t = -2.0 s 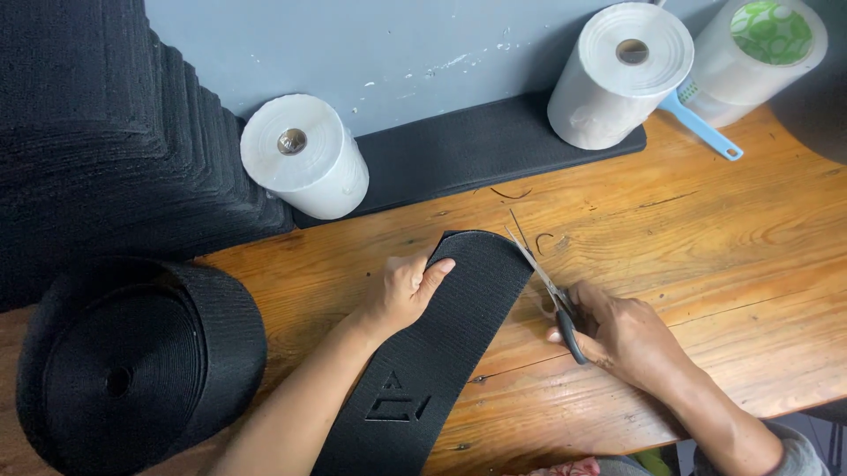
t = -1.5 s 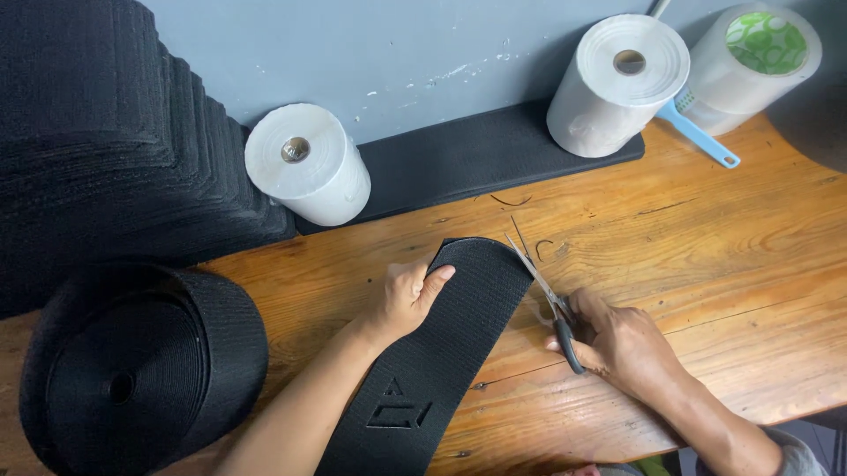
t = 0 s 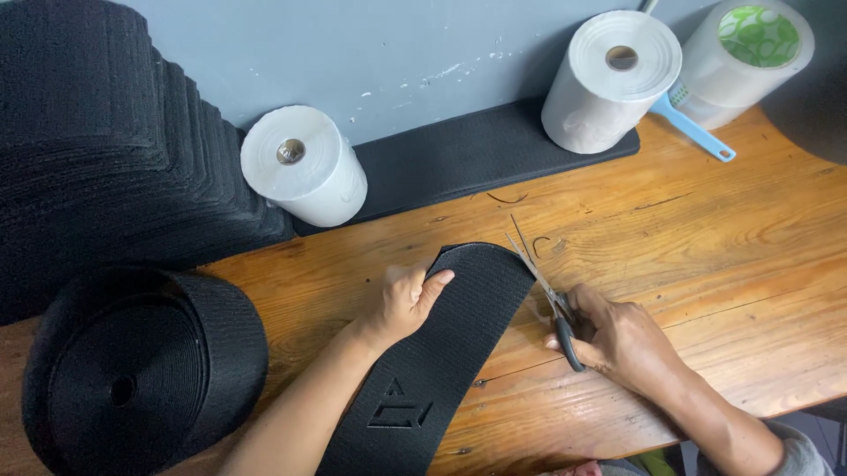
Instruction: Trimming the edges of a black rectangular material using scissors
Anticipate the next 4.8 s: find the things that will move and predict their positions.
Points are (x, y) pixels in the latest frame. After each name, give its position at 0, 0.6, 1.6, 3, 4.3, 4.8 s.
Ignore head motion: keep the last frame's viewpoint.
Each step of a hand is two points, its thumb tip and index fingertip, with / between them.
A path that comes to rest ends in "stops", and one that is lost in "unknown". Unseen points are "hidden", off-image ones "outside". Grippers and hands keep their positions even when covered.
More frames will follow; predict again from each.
black-handled scissors: (552, 296) (551, 294) (553, 295) (583, 290) (541, 238) (551, 241)
left hand: (446, 278)/(437, 279) (444, 276)/(433, 281) (449, 269)/(426, 292) (449, 280)/(448, 270) (460, 262)/(430, 290) (454, 260)/(425, 295)
right hand: (547, 345)/(579, 325) (549, 341)/(578, 321) (548, 340)/(572, 322) (589, 335)/(599, 318) (531, 274)/(535, 268) (532, 280)/(540, 273)

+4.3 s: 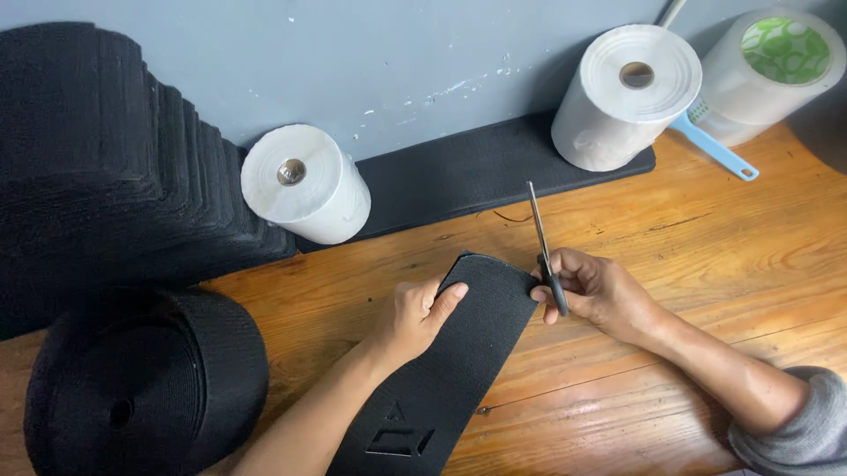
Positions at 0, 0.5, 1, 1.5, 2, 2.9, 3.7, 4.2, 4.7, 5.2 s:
black-handled scissors: (547, 259) (557, 263) (556, 259) (580, 299) (585, 307) (567, 307) stops
left hand: (462, 284)/(431, 312) (456, 282)/(426, 317) (461, 281)/(431, 312) (459, 291)/(438, 304) (455, 289)/(438, 305) (448, 298)/(440, 297) (445, 297)/(437, 299) (444, 297)/(433, 302) (452, 303)/(426, 315) (450, 303)/(429, 310)
right hand: (536, 296)/(540, 290) (537, 303)/(545, 295) (545, 297)/(550, 290) (610, 343)/(598, 339) (613, 337)/(611, 352) (585, 364)/(612, 325) (581, 351)/(609, 317) (584, 351)/(615, 318) (579, 355)/(608, 316) (591, 333)/(615, 321)

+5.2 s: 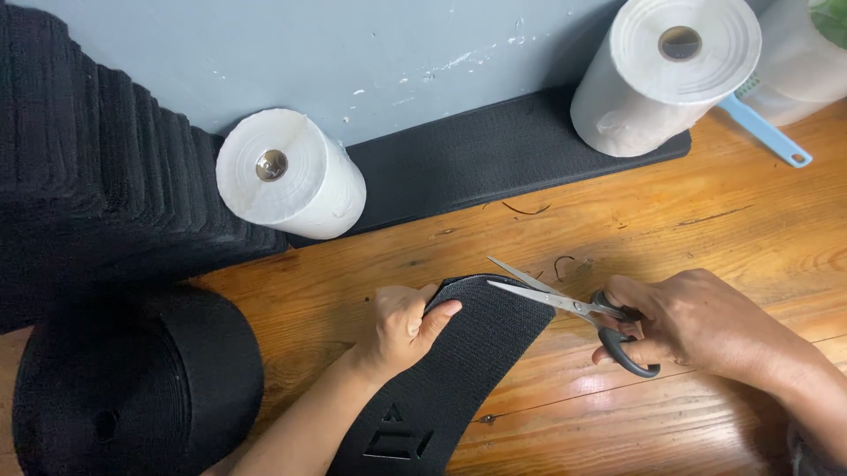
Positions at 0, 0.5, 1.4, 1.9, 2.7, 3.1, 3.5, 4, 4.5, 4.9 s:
black-handled scissors: (581, 308) (581, 310) (580, 311) (578, 315) (575, 312) (572, 304) (592, 281) (585, 266) (573, 273) (572, 248)
left hand: (453, 307)/(431, 313) (461, 315)/(434, 319) (465, 318)/(435, 323) (473, 323)/(438, 330) (474, 324)/(440, 329) (477, 323)/(440, 329) (456, 300)/(430, 315) (446, 285)/(426, 304) (449, 284)/(426, 303) (454, 277)/(416, 308)
right hand: (609, 338)/(636, 325) (596, 371)/(628, 325) (596, 368)/(632, 327) (592, 374)/(633, 327) (587, 381)/(632, 322) (595, 344)/(617, 324) (606, 330)/(616, 316) (578, 305)/(593, 305) (574, 311)/(587, 315) (564, 291)/(575, 280)

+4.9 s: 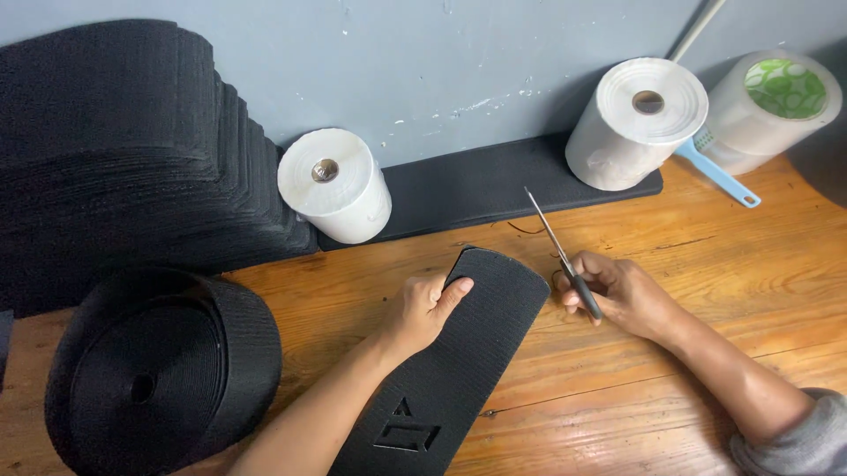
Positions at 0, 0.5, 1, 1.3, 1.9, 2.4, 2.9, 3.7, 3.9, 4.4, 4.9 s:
black-handled scissors: (566, 263) (559, 266) (572, 257) (562, 275) (566, 279) (563, 276) (561, 281) (553, 312) stops
left hand: (466, 278)/(431, 306) (460, 275)/(428, 305) (460, 275)/(432, 304) (462, 283)/(431, 311) (461, 288)/(428, 314) (457, 290)/(454, 302) (471, 303)/(465, 297) (453, 286)/(455, 285) stops
right hand: (559, 298)/(569, 292) (551, 299)/(562, 292) (552, 289)/(553, 285) (540, 304)/(545, 300) (539, 307)/(544, 302) (540, 304)/(552, 302) (536, 304)/(551, 305) (550, 356)/(564, 337) stops

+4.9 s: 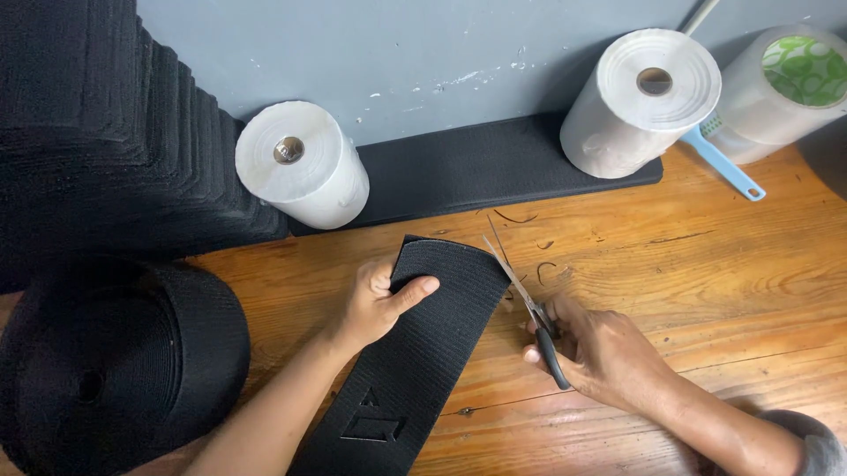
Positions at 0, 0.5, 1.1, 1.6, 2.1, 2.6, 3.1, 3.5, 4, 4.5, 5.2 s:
black fabric strip with logo: (385, 399) (385, 400) (385, 400) (386, 401) (385, 403) (387, 405) (395, 422) (398, 423) (399, 424) (389, 438) (395, 415)
black-handled scissors: (532, 307) (531, 303) (531, 302) (532, 300) (533, 299) (566, 267) (565, 269) (566, 269) (556, 265) (473, 410) (487, 419)
left hand: (432, 282)/(439, 276) (433, 282)/(435, 280) (433, 281)/(435, 279) (433, 281)/(436, 279) (433, 280)/(435, 278) (449, 282)/(431, 299) (473, 306)/(456, 314) (471, 309)/(465, 309) (468, 296)/(450, 312) (469, 306)/(450, 307) (461, 269)/(461, 257)
right hand: (529, 359)/(542, 333) (526, 356)/(541, 328) (525, 355)/(552, 324) (523, 350)/(557, 326) (524, 345)/(563, 326) (552, 306)/(567, 303) (547, 299)/(546, 285) (541, 303)/(543, 292) (539, 296)/(541, 282) (465, 455)/(452, 446) outside/(448, 432)

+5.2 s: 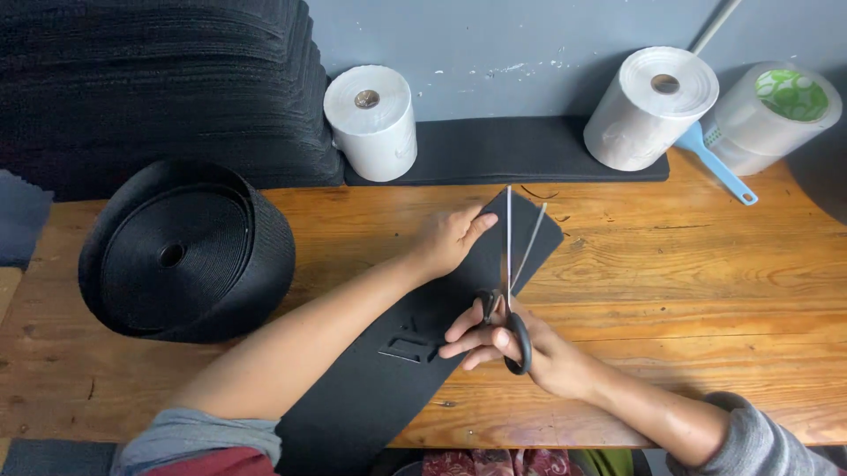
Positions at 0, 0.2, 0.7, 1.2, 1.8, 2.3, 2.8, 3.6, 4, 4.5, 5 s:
black fabric strip with logo: (413, 344) (431, 347) (425, 345) (438, 328) (448, 285) (404, 322) (393, 357) (402, 349) stops
black-handled scissors: (508, 300) (475, 334) (443, 340) (422, 381) (452, 330) (567, 333) (604, 205) (561, 252) (573, 241) (584, 263) (580, 268)
left hand: (490, 219)/(490, 216) (504, 210)/(486, 220) (508, 197)/(509, 199) (494, 192)/(480, 214) (479, 129)/(466, 155) (533, 250)/(528, 237) (508, 272)/(482, 279) (510, 264)/(495, 269) (507, 270)/(486, 275) stops
right hand: (499, 334)/(471, 321) (470, 383)/(435, 368) (436, 371)/(420, 365) (415, 435)/(392, 432) (447, 365)/(429, 352) (544, 404)/(493, 353) (569, 236)/(572, 223) (542, 276)/(540, 265) (578, 271)/(582, 273) (607, 307)/(618, 288) (611, 300)/(619, 290)

